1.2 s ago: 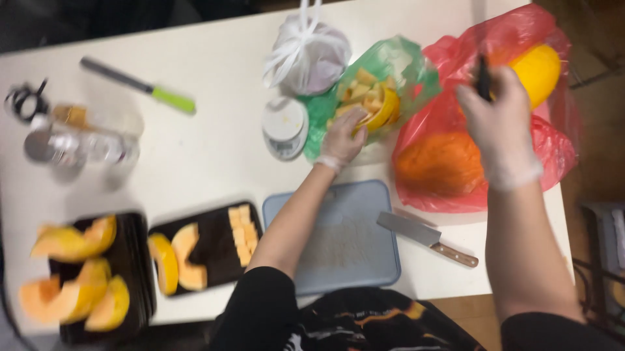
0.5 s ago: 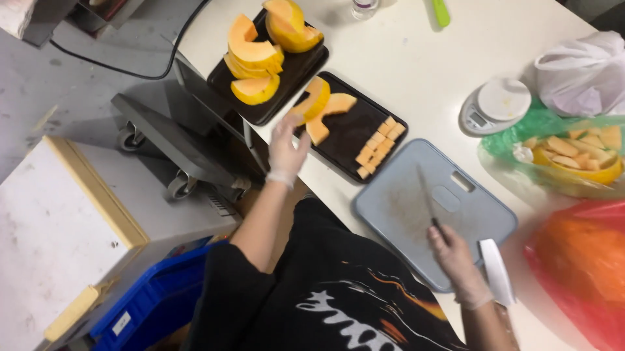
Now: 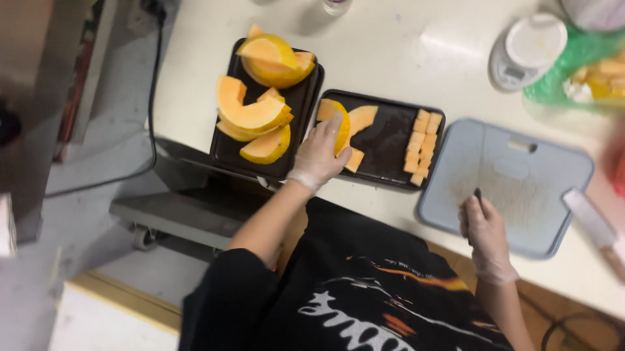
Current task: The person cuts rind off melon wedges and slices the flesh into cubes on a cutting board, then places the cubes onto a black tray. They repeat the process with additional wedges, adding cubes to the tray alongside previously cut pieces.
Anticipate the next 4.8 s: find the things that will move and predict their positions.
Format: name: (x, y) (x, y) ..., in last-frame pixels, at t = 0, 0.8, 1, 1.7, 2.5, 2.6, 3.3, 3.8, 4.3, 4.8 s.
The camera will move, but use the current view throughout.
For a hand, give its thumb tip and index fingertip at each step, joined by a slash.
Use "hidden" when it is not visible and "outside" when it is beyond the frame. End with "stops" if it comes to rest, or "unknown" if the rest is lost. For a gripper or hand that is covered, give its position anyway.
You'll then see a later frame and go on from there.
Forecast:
black-handled paring knife: (478, 191) (472, 209) (473, 206) (548, 232) (560, 241) (562, 240) (566, 241) (566, 248) (562, 246) (568, 244)
curved melon wedge with yellow rind: (335, 123) (336, 122) (370, 126) (500, 211) (512, 221) (512, 221) (535, 221) (547, 235) (559, 244) (563, 242)
left hand: (346, 144)/(333, 110) (334, 133)/(340, 112) (359, 122)/(382, 123) (499, 190)/(503, 198) (511, 204)/(515, 211) (511, 203)/(514, 211) (539, 209)/(531, 213) (553, 223)/(543, 222) (559, 237)/(554, 233) (567, 242)/(563, 235)
right hand: (471, 198)/(462, 210) (460, 222)/(448, 232) (462, 222)/(448, 225) (557, 256)/(566, 225) (572, 268)/(573, 236) (573, 268)/(573, 237) (575, 268)/(577, 235) (583, 277)/(581, 243) (578, 274)/(578, 246) (589, 279)/(577, 242)

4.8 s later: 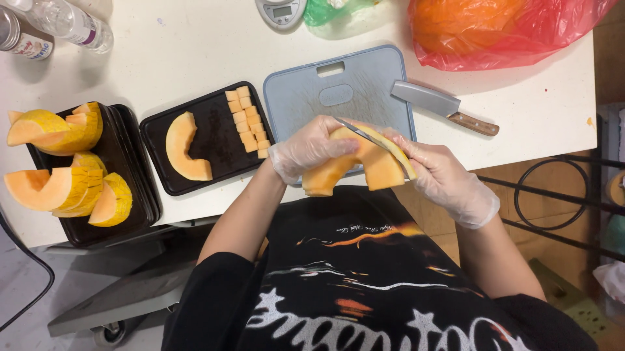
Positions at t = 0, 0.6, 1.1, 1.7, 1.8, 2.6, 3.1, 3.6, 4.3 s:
black-handled paring knife: (379, 143) (386, 122) (365, 141) (364, 140) (369, 136) (371, 125) (369, 123) (365, 122) (369, 142)
curved melon wedge with yellow rind: (357, 148) (361, 123) (357, 119) (358, 122) (355, 116) (360, 124) (368, 139) (364, 142) (348, 141)
left hand: (359, 146)/(373, 137) (320, 116)/(347, 119) (329, 102)/(339, 99) (332, 102)/(344, 98) (324, 98)/(335, 94) (324, 100)/(328, 93) (337, 109)/(337, 100) (346, 112)/(355, 98) (332, 107)/(359, 112)
right hand: (405, 165)/(389, 136) (405, 144)/(398, 120) (385, 156)/(380, 131) (387, 160)/(389, 127) (387, 156)/(389, 125) (395, 147)/(393, 118) (398, 147)/(391, 119) (389, 147)/(384, 117) (385, 160)/(383, 124)

